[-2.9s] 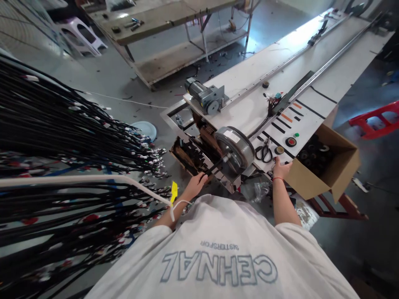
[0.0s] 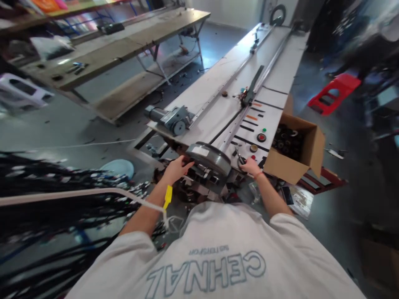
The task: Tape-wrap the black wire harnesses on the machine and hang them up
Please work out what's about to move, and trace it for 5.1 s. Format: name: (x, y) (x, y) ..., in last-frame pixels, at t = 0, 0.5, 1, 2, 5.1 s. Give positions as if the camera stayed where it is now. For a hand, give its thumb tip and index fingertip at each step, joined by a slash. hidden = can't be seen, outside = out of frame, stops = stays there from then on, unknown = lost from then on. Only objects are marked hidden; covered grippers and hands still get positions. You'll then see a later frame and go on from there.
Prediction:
black wire harness: (221, 133) (223, 130) (218, 132) (227, 133) (196, 190)
black-handled scissors: (241, 159) (209, 180) (220, 172) (238, 159) (238, 159)
left hand: (193, 163)/(190, 163) (187, 163)/(178, 155) (194, 172)/(198, 165) (193, 185)/(198, 176) (193, 202)/(193, 205)
right hand: (240, 168)/(242, 165) (201, 173)/(204, 189) unknown

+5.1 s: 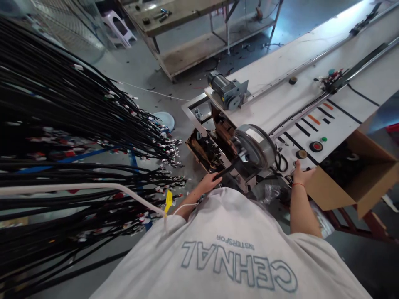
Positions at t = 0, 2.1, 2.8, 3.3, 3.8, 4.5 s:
black wire harness: (228, 169) (234, 163) (232, 166) (228, 166) (232, 161) (231, 162)
left hand: (222, 178)/(220, 180) (236, 166)/(230, 170) (235, 168)/(230, 173) (220, 174)/(219, 178) (233, 164)/(232, 167) (229, 171)/(226, 174)

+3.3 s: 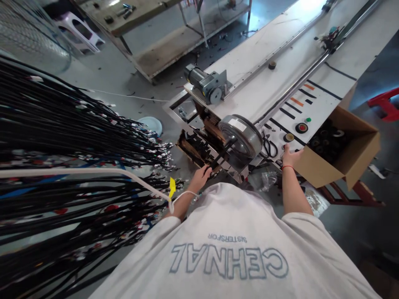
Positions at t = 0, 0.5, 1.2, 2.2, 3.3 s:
left hand: (212, 169)/(212, 173) (222, 158)/(222, 161) (220, 165)/(219, 169) (219, 163)/(218, 169) (221, 161)/(219, 164)

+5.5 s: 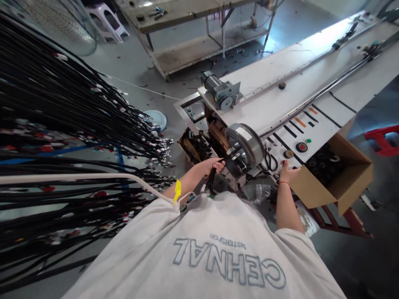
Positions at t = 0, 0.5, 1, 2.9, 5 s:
black wire harness: (226, 159) (229, 153) (272, 133) (225, 150) (219, 168)
left hand: (225, 159)/(222, 163) (228, 157)/(222, 162) (234, 152)/(230, 157) (225, 152)/(214, 157) (213, 179)/(214, 181)
right hand: (286, 160)/(299, 166) (261, 121)/(261, 122) unknown

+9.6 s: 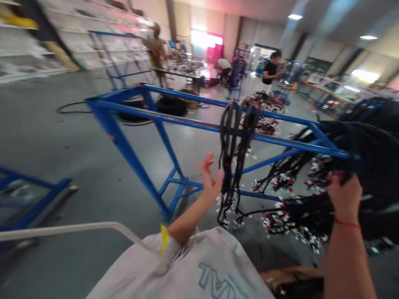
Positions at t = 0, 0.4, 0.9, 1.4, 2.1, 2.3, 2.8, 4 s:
black wire harness: hidden (275, 176) (266, 228) outside outside outside hidden outside
left hand: (229, 171)/(220, 157) (284, 202)/(277, 195) (280, 194)/(280, 195) (314, 286)/(303, 292) outside unknown

